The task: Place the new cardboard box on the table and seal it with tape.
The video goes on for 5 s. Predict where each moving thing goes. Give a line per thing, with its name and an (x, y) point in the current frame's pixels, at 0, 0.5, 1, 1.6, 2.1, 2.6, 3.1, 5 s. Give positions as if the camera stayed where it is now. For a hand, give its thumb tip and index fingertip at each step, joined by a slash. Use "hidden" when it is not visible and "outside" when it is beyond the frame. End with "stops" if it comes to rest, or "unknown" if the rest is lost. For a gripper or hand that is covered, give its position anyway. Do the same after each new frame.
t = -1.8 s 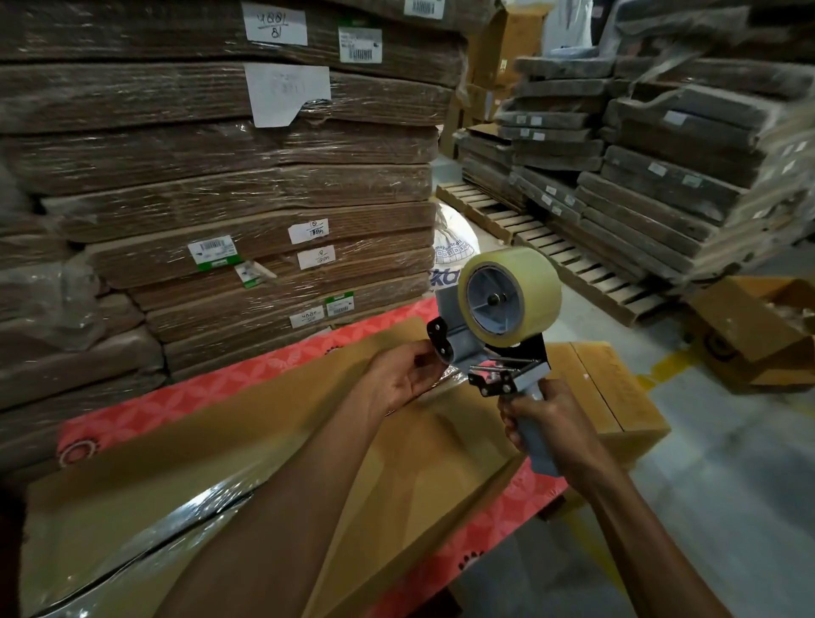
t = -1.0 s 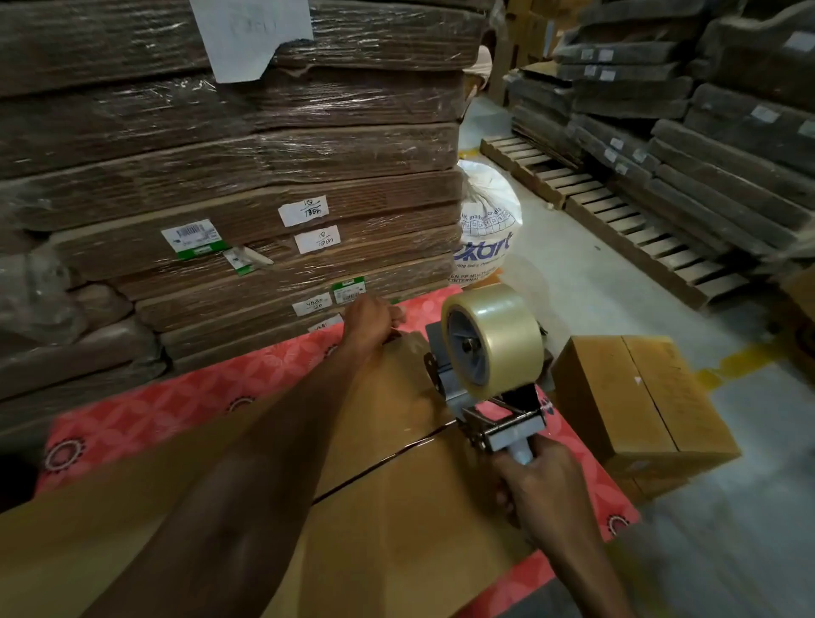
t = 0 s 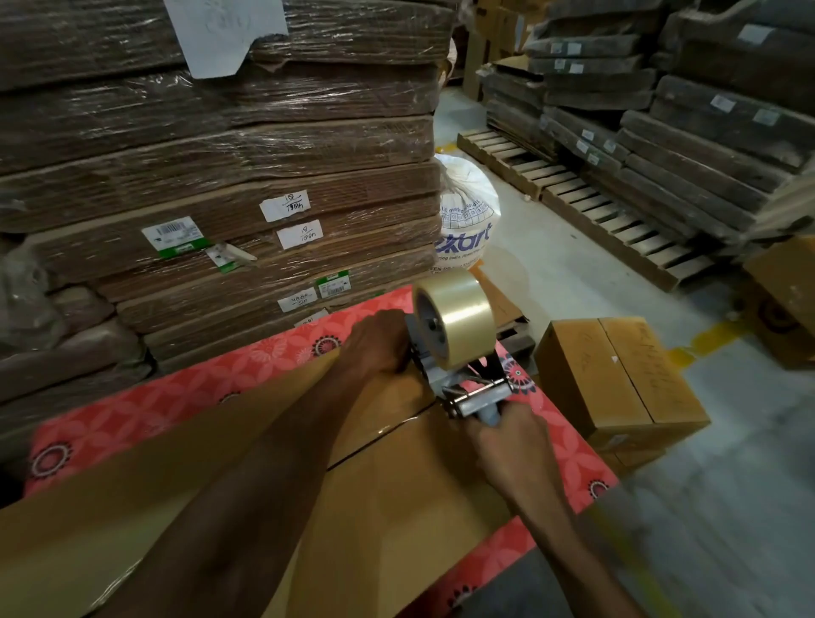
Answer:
tape dispenser with clear tape roll: (458, 357) (511, 410) (514, 411) (548, 441) (582, 477) (544, 459) (558, 418) (535, 454)
long plain cardboard box: (312, 497) (263, 488) (241, 488) (227, 474) (240, 471) (241, 465) (269, 454) (179, 499)
left hand: (395, 349)/(407, 336) (406, 306)/(400, 318) (446, 345)/(416, 308) (457, 333)/(451, 314) (503, 399)/(480, 399) (488, 380)/(479, 392) (521, 452)/(506, 418) (46, 561)/(14, 520)
right hand: (465, 416)/(472, 440) (520, 486)/(532, 508) (523, 491)/(536, 520) (568, 531)/(590, 549) (604, 574)/(616, 580) (542, 545)/(552, 556) (556, 482)/(550, 478) (309, 441)/(322, 433)

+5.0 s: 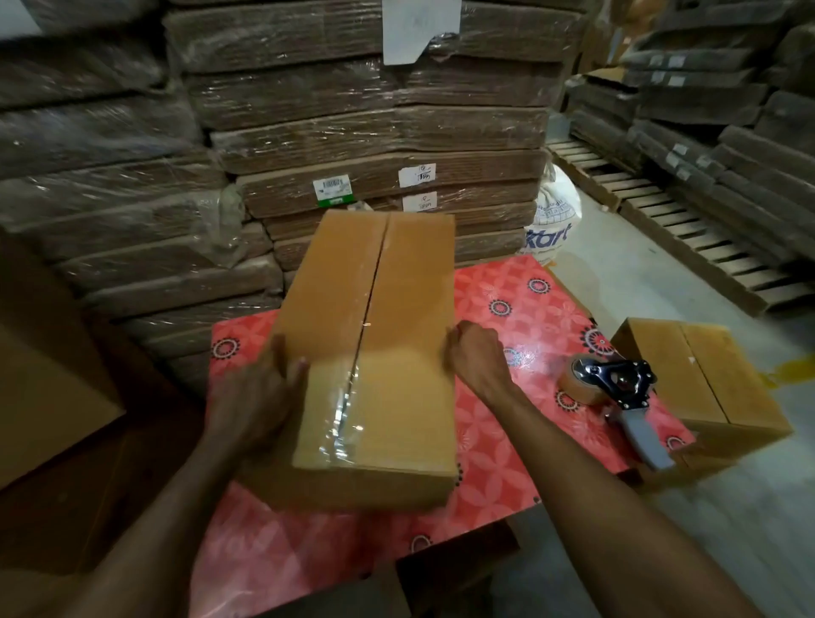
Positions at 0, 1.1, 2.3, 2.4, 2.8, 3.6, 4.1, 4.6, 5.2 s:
tape dispenser with clear tape roll: (620, 392) (620, 392) (635, 382) (634, 383) (639, 363) (651, 271) (666, 292) (638, 282) (624, 285)
long plain cardboard box: (363, 357) (359, 402) (374, 382) (373, 380) (384, 389) (417, 402) stops
left hand: (304, 362)/(278, 339) (431, 425)/(378, 401) (550, 356)/(533, 310) (553, 356)/(535, 310) (573, 360)/(553, 311) (574, 295)/(577, 299) (572, 275)/(581, 278) (536, 243)/(540, 251) (543, 263)/(532, 265)
right hand: (458, 331)/(462, 332) (525, 578)/(481, 509) (625, 435)/(638, 429) (612, 426)/(638, 428) (644, 393)/(636, 402) (646, 332)/(648, 338) (652, 348)/(667, 352) (634, 333)/(647, 338) (627, 334)/(643, 344)

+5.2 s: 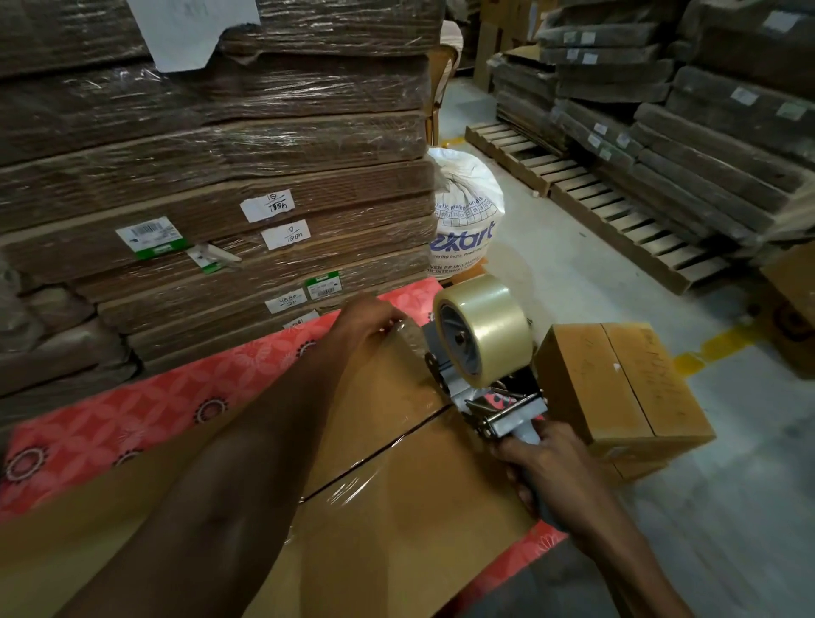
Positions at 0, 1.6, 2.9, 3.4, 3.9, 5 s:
tape dispenser with clear tape roll: (486, 372) (523, 419) (549, 443) (566, 484) (527, 454) (535, 455)
long plain cardboard box: (306, 497) (241, 508) (214, 496) (219, 492) (222, 502) (199, 545)
left hand: (410, 322)/(401, 323) (460, 376)/(449, 386) (476, 388)/(473, 393) (491, 412)/(469, 398) (511, 468)/(492, 436) (363, 341)/(352, 304)
right hand: (491, 445)/(508, 467) (529, 498)/(545, 505) (580, 543)/(611, 567) (559, 569)/(571, 587) (525, 521)/(546, 519) (432, 475)/(444, 415)

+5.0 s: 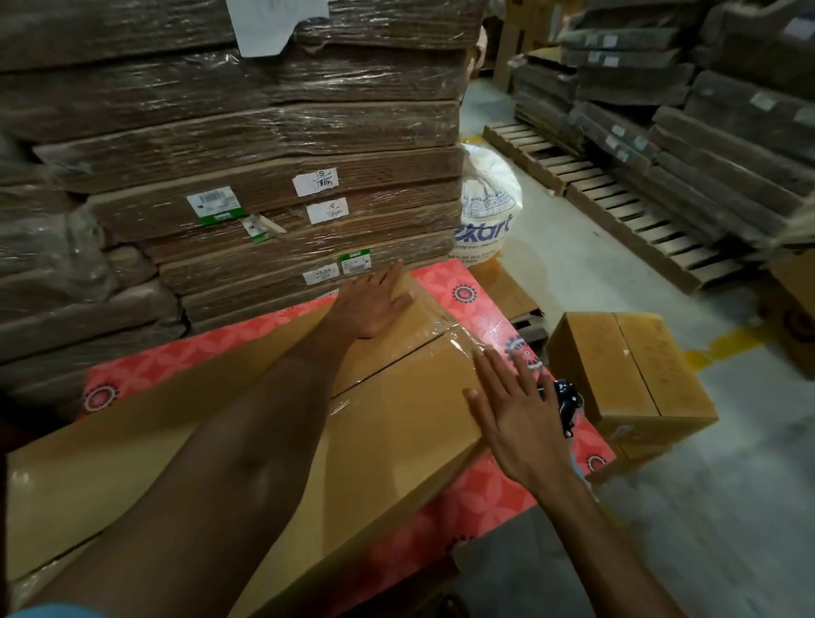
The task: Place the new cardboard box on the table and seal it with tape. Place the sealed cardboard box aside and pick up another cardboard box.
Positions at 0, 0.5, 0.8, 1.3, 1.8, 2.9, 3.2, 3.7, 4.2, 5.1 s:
long plain cardboard box: (274, 446) (319, 433) (287, 412) (267, 425) outside hidden hidden outside stops
cardboard box with handwriting: (630, 375) (630, 375) (630, 375) (630, 375) (630, 375) (630, 375) (630, 375) (630, 375) (630, 375) (647, 366)
left hand: (410, 292)/(398, 263) (110, 421)/(94, 441) (96, 538)/(98, 525) outside unknown
right hand: (473, 392)/(481, 350) (259, 558)/(357, 479) (334, 432)/(360, 406) outside/(389, 548) unknown

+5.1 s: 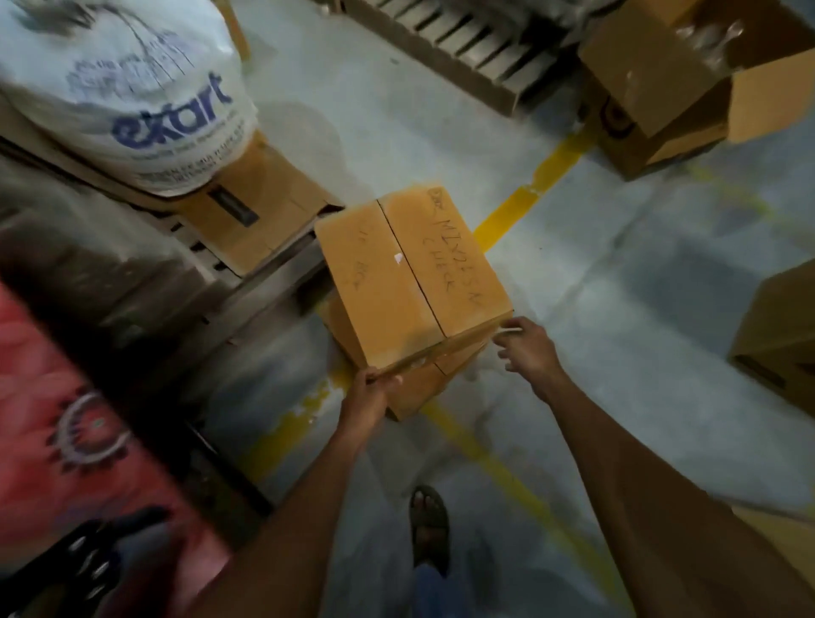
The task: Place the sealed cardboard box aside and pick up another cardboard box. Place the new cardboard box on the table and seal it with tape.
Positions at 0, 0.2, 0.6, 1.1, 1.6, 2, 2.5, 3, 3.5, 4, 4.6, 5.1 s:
tape dispenser with clear tape roll: (70, 567) (70, 567) (70, 567) (70, 567) (70, 567) (70, 567) (82, 579) (96, 549) hidden hidden hidden hidden
cardboard box with handwriting: (411, 278) (409, 276) (413, 275) (296, 174) hidden outside outside outside outside outside stops
left hand: (402, 371)/(386, 370) (403, 349)/(377, 347) (372, 308)/(344, 311) outside unknown
right hand: (496, 337)/(497, 329) (493, 304)/(513, 294) (484, 278)/(505, 282) (514, 313)/(625, 297) unknown

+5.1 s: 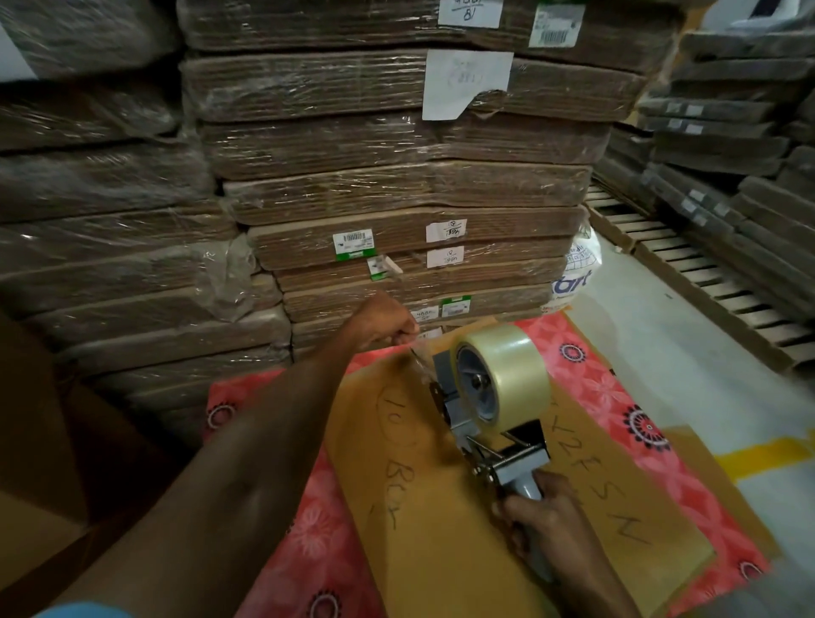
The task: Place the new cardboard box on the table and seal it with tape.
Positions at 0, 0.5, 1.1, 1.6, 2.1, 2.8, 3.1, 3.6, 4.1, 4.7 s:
tape dispenser with clear tape roll: (494, 410) (478, 408) (474, 396) (535, 482) (499, 406) (582, 525) (606, 558) outside outside (724, 507)
cardboard box with handwriting: (490, 491) (490, 491) (490, 491) (477, 487) (448, 441) (439, 424) (441, 417) (442, 420) (437, 416) (428, 419)
left hand: (407, 329)/(409, 334) (410, 345)/(416, 344) (419, 377)/(419, 364) (451, 352)/(415, 333) (437, 342)/(411, 306) (488, 428)/(459, 373) (506, 424)/(462, 373) (542, 451)/(498, 398) (559, 533)/(547, 466) (574, 566)/(549, 472)
right hand: (492, 516)/(494, 507) (479, 500)/(485, 502) (482, 483)/(492, 491) (557, 611)/(566, 613) (515, 505)/(519, 511) outside outside outside outside (692, 581)/(712, 580)

